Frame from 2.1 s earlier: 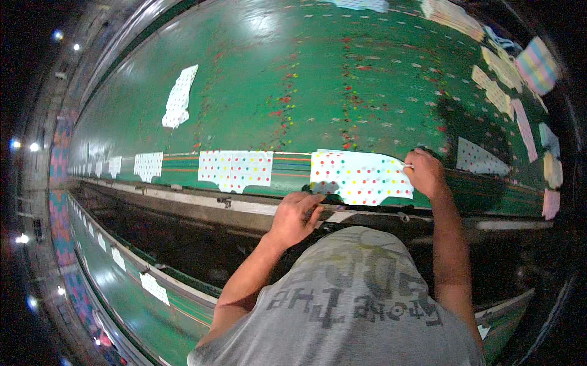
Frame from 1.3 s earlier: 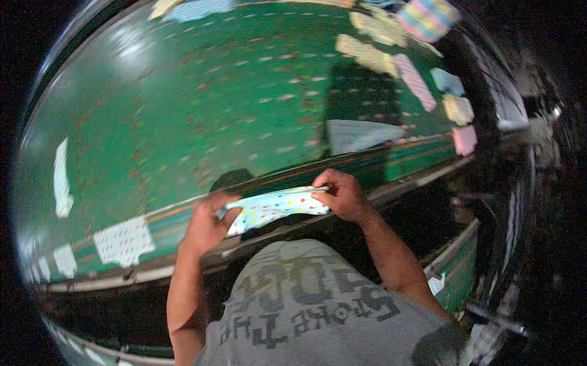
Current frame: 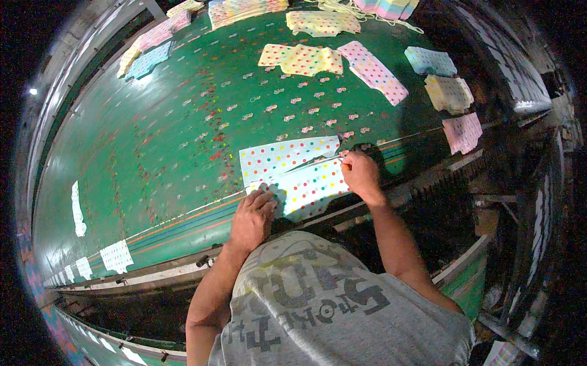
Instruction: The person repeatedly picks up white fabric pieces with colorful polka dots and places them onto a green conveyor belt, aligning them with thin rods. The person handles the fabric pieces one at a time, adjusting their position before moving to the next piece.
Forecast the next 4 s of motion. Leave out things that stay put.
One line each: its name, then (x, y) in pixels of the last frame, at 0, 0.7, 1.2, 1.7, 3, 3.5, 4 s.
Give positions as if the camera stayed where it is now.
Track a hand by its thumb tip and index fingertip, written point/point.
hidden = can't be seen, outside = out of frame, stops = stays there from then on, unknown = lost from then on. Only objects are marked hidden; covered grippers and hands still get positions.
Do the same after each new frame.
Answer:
white polka-dot fabric piece: (307, 188) (290, 216) (206, 239) (206, 222) (208, 219) (200, 223) (205, 220)
left hand: (270, 215)/(274, 201) (245, 228)/(244, 221) (167, 244)/(164, 237) (172, 225)/(166, 218) (170, 220)/(165, 213) stops
right hand: (342, 165)/(346, 164) (341, 190)/(348, 183) (251, 211)/(249, 208) (244, 201)/(241, 190) (246, 200)/(239, 192) (233, 217)/(226, 213) (236, 201)/(233, 195)

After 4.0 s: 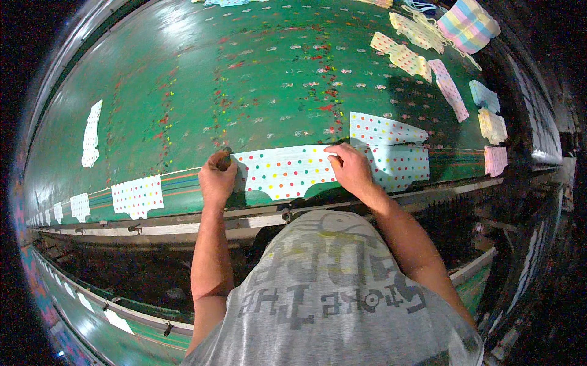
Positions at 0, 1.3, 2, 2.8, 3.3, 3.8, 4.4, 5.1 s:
left hand: (234, 163)/(225, 152) (232, 166)/(224, 154) (232, 167)/(224, 155) (240, 176)/(232, 164) (234, 165)/(224, 155) (233, 165)/(222, 152) (300, 182)/(301, 155) (291, 177)/(290, 149)
right hand: (331, 159)/(329, 152) (326, 160)/(327, 143) (326, 157)/(335, 132) (330, 156)/(335, 131) (330, 156)/(336, 131) (329, 155)/(335, 131) (327, 156)/(334, 131) (399, 169)/(408, 158)

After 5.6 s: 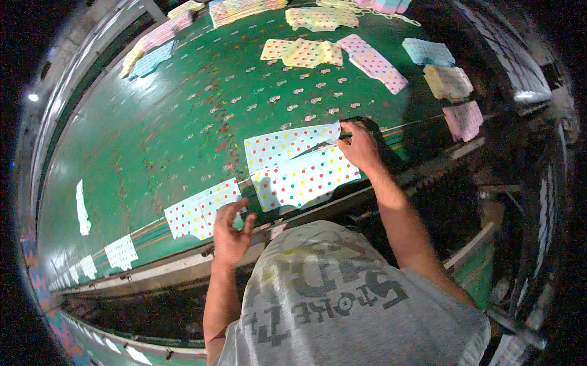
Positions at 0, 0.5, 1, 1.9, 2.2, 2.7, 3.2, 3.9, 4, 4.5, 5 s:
white polka-dot fabric piece: (305, 178) (305, 178) (314, 175) (341, 173) (402, 167) (396, 149) (341, 157) (342, 157) (344, 158) (356, 152) (346, 147)
white polka-dot fabric piece: (289, 145) (305, 125) (417, 110) (433, 103) (421, 102) (435, 101) (427, 123) (351, 153) (349, 156) (357, 152) (347, 147)
left hand: (251, 218)/(245, 203) (276, 222)/(271, 208) (262, 181)/(257, 164) (324, 194)/(320, 185) (416, 178)/(417, 168) (365, 135)/(360, 133) (287, 150)/(289, 148) (297, 152)/(294, 148) (300, 151)/(292, 150) (336, 152)/(329, 136) (331, 132)/(317, 115)
right hand: (338, 142)/(342, 124) (347, 106)/(346, 104) (450, 115)/(449, 114) (447, 105)/(447, 103) (429, 98)/(427, 94) (457, 100)/(456, 96) (427, 107)/(424, 99) (387, 135)/(381, 129) (389, 142)/(383, 136) (384, 145)/(377, 126) (379, 156)/(373, 148)

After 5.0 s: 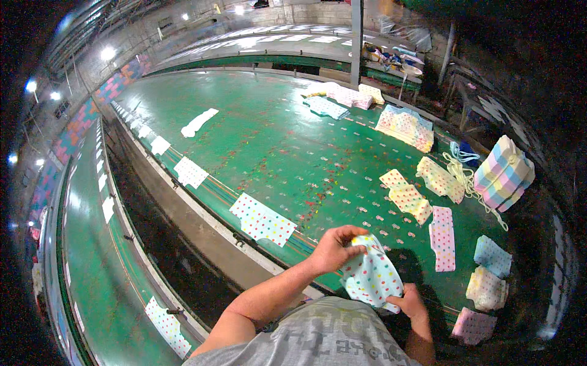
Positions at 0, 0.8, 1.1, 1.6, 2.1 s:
white polka-dot fabric piece: (371, 273) (375, 293) (389, 257) (396, 261) (396, 261)
white polka-dot fabric piece: (371, 273) (375, 293) (389, 257) (396, 261) (396, 261)
left hand: (367, 251)/(370, 236) (355, 272)/(357, 262) (361, 237)/(363, 228) (351, 233)/(353, 227) (399, 264)/(407, 255)
right hand: (386, 300)/(388, 294) (395, 306)/(394, 296) (413, 270)/(418, 263) (397, 336)/(407, 332) outside

